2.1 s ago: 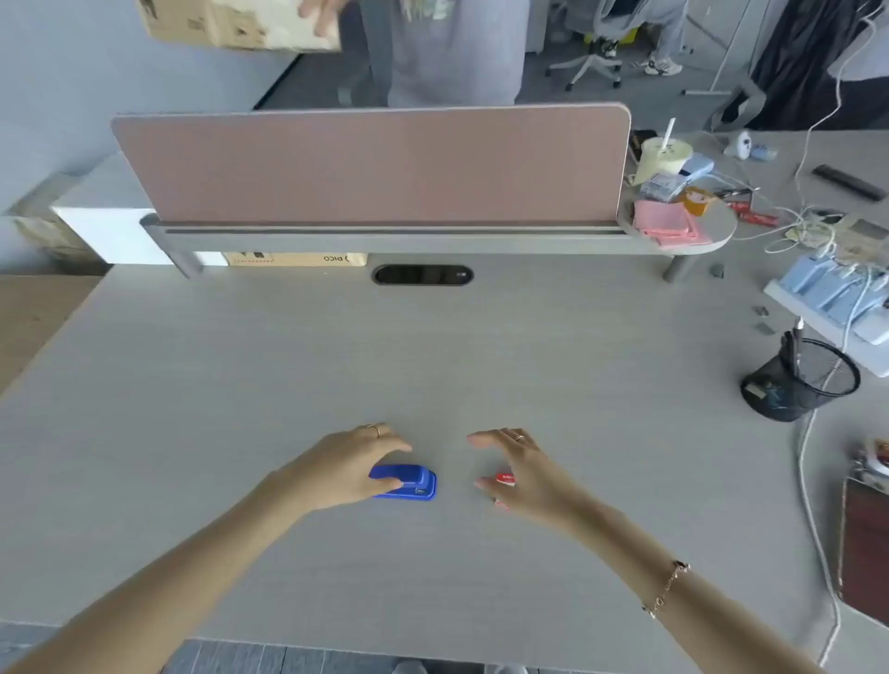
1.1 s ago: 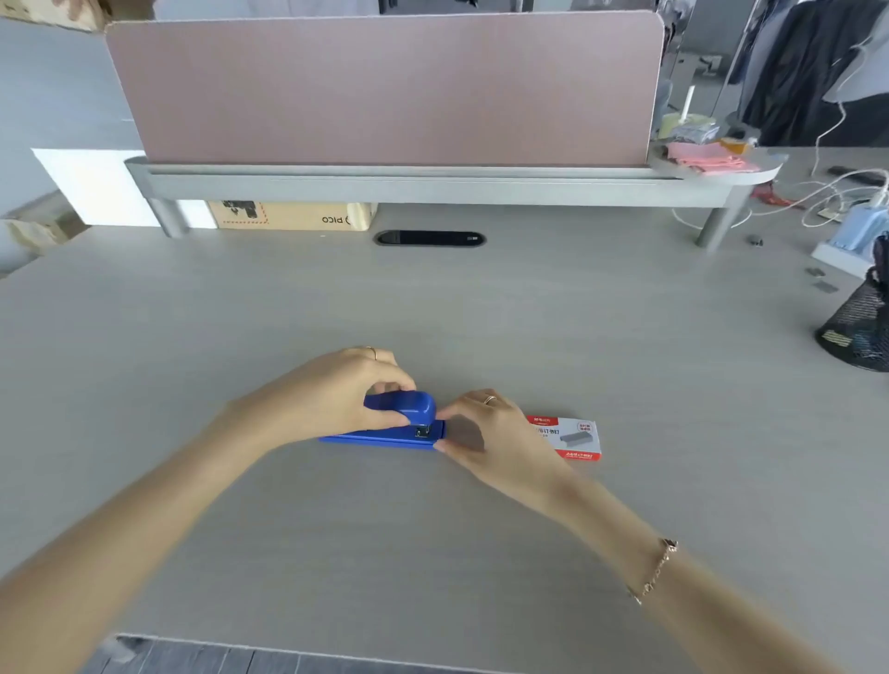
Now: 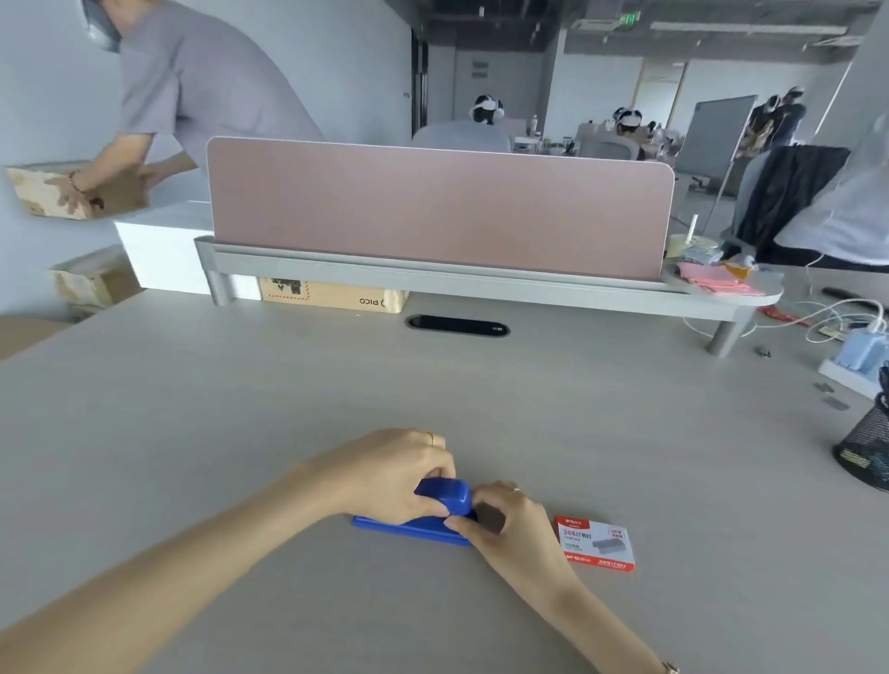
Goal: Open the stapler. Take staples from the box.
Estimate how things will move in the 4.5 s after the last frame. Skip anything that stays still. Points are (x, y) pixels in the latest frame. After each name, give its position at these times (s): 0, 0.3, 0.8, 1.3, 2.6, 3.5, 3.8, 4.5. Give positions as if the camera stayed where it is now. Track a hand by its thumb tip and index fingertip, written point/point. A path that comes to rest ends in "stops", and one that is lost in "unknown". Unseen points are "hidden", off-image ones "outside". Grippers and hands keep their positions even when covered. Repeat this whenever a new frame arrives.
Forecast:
blue stapler: (421, 514) (419, 503) (389, 508) (376, 509) (385, 504) stops
left hand: (453, 502)/(447, 488) (444, 476)/(439, 463) (362, 446)/(370, 431) (291, 482)/(293, 467) (562, 556)/(556, 505) (587, 559)/(577, 519) (566, 557)/(556, 518) (557, 551)/(545, 513)
right hand: (450, 518)/(457, 517) (453, 510)/(456, 502) (453, 505)/(457, 492) (455, 510)/(459, 506) (609, 543)/(609, 521) (616, 559)/(616, 519) stops

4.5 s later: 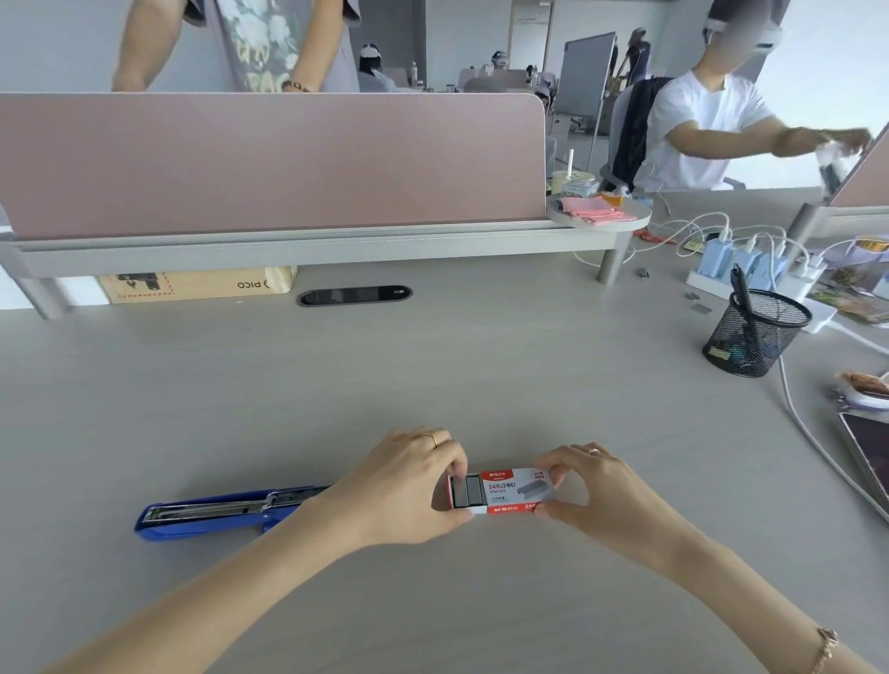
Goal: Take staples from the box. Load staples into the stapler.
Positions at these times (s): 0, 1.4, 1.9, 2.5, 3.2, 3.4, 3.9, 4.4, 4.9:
blue stapler: (258, 510) (258, 510) (258, 510) (263, 539) (276, 534) (278, 535) (295, 518) (256, 523) (252, 525)
red and white staple box: (506, 491) (490, 489) (539, 481) stops
strip of staples: hidden (455, 472) (404, 463) (356, 478) (364, 483) stops
left hand: (479, 506)/(463, 471) (451, 445)/(444, 456) (395, 445)/(388, 460) (349, 487)/(345, 476) (355, 492)/(354, 484) (351, 493)/(353, 485) (307, 520)/(306, 490) (202, 544)/(201, 513) (168, 535)/(172, 515)
right hand: (535, 499)/(529, 463) (453, 511)/(468, 484) (418, 478)/(417, 464) (361, 476)/(357, 464) (367, 481)/(363, 470) (368, 482)/(364, 468) (377, 507)/(379, 472) (376, 509)/(381, 478) (374, 511)/(377, 484)

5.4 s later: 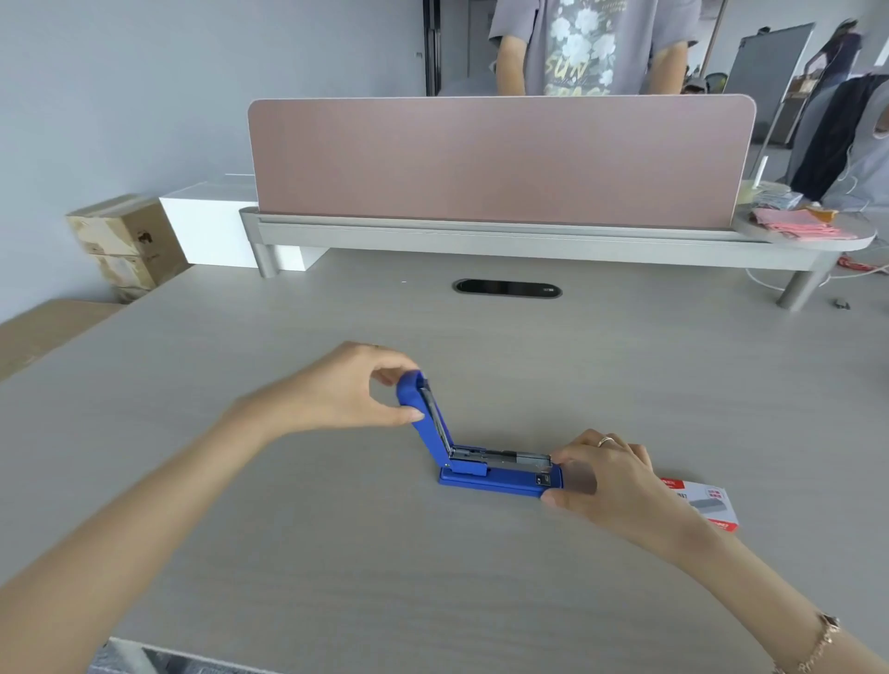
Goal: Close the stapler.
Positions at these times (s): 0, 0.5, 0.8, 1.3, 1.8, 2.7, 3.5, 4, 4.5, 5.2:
blue stapler: (475, 464) (509, 457) (527, 461) (534, 457) (537, 458) (532, 457) (518, 461) (517, 458) (530, 405) (540, 294)
left hand: (420, 413)/(427, 389) (502, 434)/(517, 404) (526, 460)/(538, 438) (523, 462)/(532, 444) (515, 460)/(527, 448) (516, 464)/(523, 451) (474, 474)/(483, 456) (477, 471)/(475, 457) (490, 427)/(488, 415) (511, 328)/(511, 320)
right hand: (542, 483)/(541, 458) (543, 484)/(542, 458) (545, 486)/(536, 465) (546, 466)/(544, 438) (545, 453)/(537, 436) (543, 453)/(541, 434) (542, 495)/(544, 455) (540, 490)/(548, 475) (549, 439)/(553, 421) (559, 337)/(564, 328)

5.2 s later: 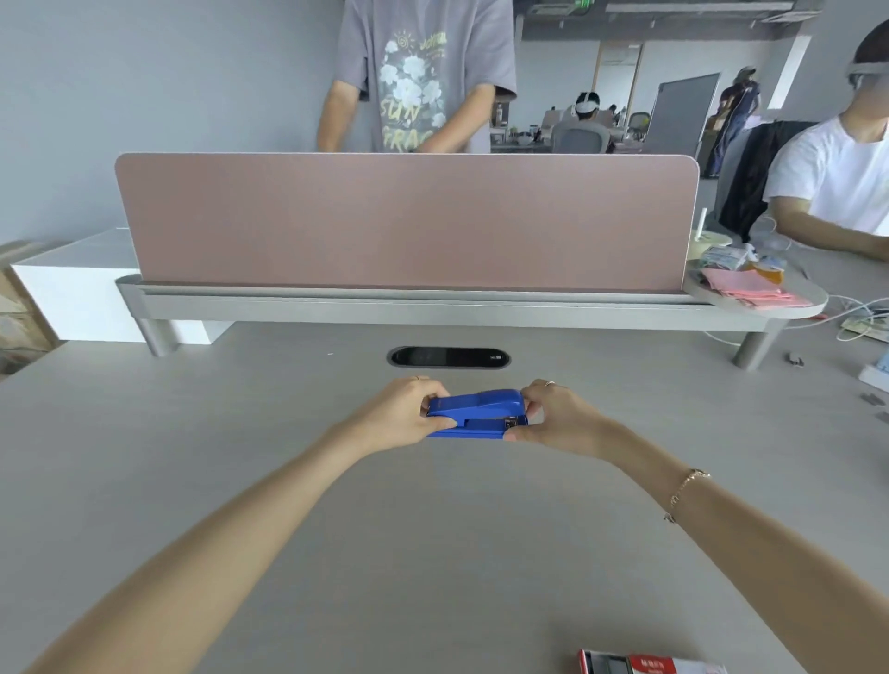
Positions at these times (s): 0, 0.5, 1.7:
blue stapler: (475, 414) (479, 375) (476, 363)
left hand: (451, 424)/(451, 413) (462, 385)/(459, 377) (460, 371)/(455, 359)
right hand: (507, 433)/(513, 418) (508, 389)/(513, 381) (502, 378)/(506, 367)

